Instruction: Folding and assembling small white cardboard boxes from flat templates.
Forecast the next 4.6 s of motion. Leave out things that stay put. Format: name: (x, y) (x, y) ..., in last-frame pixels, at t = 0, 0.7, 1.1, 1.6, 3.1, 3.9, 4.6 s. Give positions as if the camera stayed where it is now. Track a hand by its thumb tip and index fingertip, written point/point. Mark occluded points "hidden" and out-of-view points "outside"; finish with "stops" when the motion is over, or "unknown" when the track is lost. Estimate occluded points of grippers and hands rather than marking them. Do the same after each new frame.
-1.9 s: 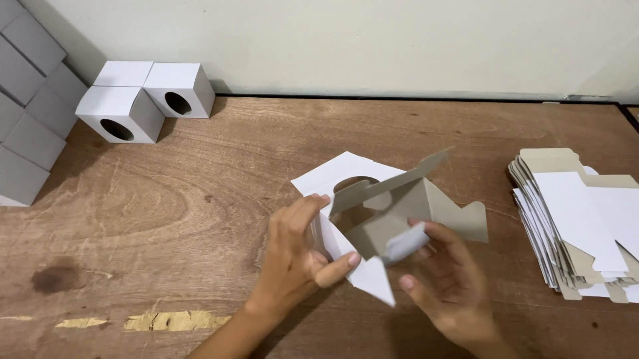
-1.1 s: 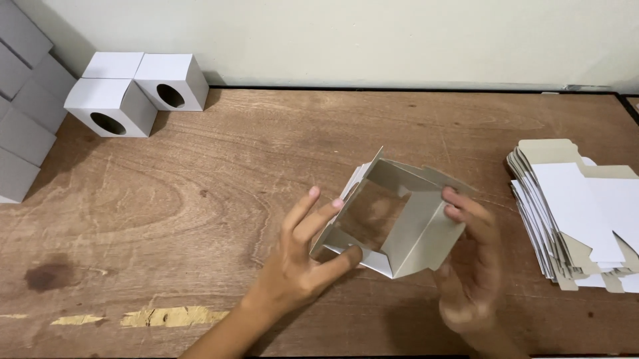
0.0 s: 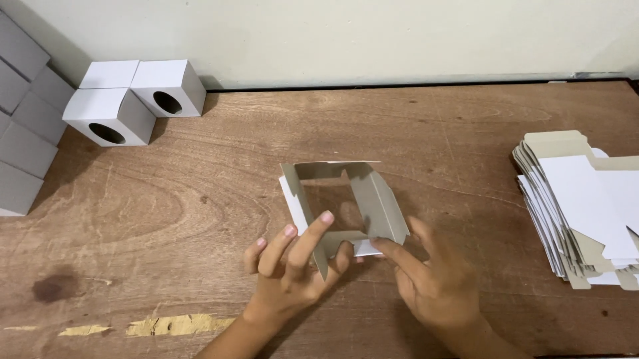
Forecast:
white cardboard box with oval window: (343, 211) (352, 210) (348, 212) (342, 214) (362, 215) (349, 206) (349, 217)
left hand: (352, 241)/(334, 229) (357, 251)/(347, 253) (369, 252)/(357, 243) (374, 261)/(362, 252) (366, 281)/(402, 284) (368, 273)/(376, 275) (346, 259)/(298, 205)
right hand: (400, 253)/(379, 241) (384, 257)/(373, 238) (382, 260)/(378, 242) (383, 259)/(376, 247) (384, 269)/(372, 240) (381, 277)/(371, 247) (385, 265)/(371, 246)

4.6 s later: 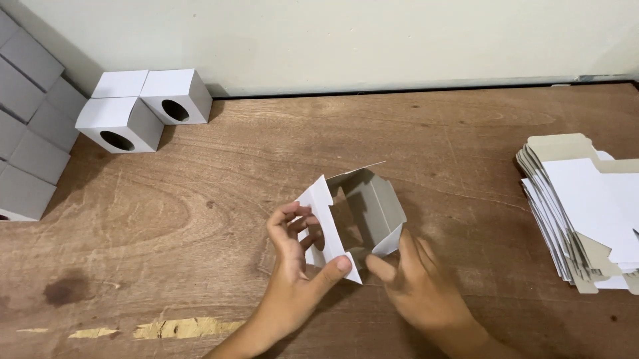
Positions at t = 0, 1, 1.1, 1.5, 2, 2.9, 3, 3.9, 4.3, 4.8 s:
white cardboard box with oval window: (351, 219) (302, 209) (304, 211) (331, 205) (331, 213) (351, 198) (345, 198) (352, 212) (356, 220) (357, 219)
left hand: (348, 260)/(301, 208) (340, 254)/(317, 229) (344, 258)/(323, 234) (359, 265)/(336, 241) (358, 259)/(329, 240) (336, 247)/(308, 196) (341, 249)/(302, 192) (356, 266)/(321, 204) (360, 270)/(334, 222) (360, 269)/(339, 226)
right hand: (387, 267)/(374, 248) (357, 287)/(361, 256) (365, 270)/(377, 248) (374, 267)/(401, 232) (382, 262)/(399, 231) (390, 257)/(384, 237) (388, 260)/(379, 242) (381, 262)/(395, 251) (375, 264)/(404, 262) (375, 260)/(405, 255)

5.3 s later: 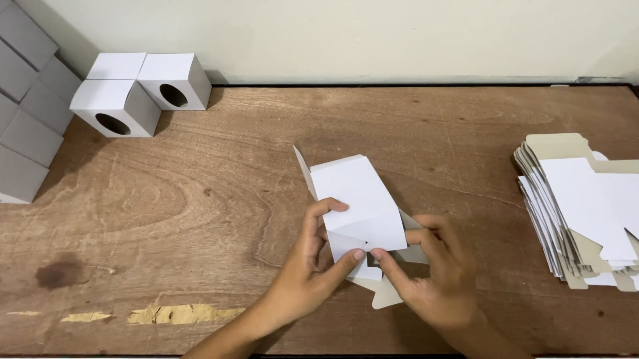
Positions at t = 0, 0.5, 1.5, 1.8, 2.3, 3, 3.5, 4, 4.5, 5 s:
white cardboard box with oval window: (356, 213) (356, 215) (357, 211) (358, 210) (359, 210) (356, 209) (352, 206) (354, 209) (344, 202) (348, 202)
left hand: (359, 253)/(345, 210) (360, 254)/(345, 212) (355, 250)/(344, 209) (353, 249)/(345, 209) (353, 248)/(345, 209) (355, 249)/(345, 207) (357, 247)/(345, 203) (358, 246)/(345, 195) (339, 228)/(290, 165) (348, 234)/(293, 167)
right hand: (377, 247)/(404, 241) (379, 245)/(408, 246) (379, 243)/(409, 240) (380, 242)/(409, 240) (383, 239)/(412, 238) (376, 240)/(404, 239) (370, 247)/(400, 246) (372, 252)/(405, 251) (394, 249)/(379, 243) (381, 275)/(386, 213)

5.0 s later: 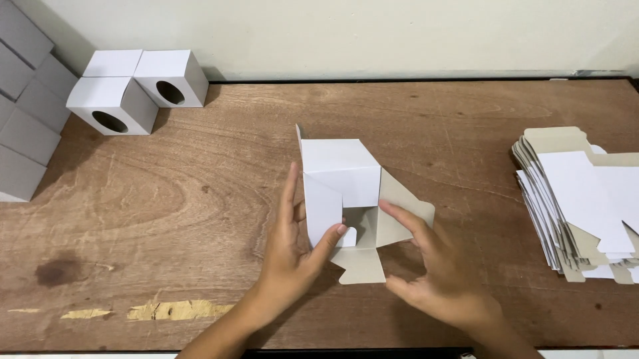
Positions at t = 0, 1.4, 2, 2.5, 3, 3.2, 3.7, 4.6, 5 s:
left hand: (344, 229)/(289, 163) (353, 240)/(311, 174) stops
right hand: (378, 270)/(383, 208) (377, 243)/(404, 248) (376, 243)/(406, 249) (375, 242)/(406, 253) (376, 242)/(406, 253) (376, 243)/(407, 252) (375, 242)/(406, 253) (377, 239)/(408, 253) (379, 236)/(409, 249)

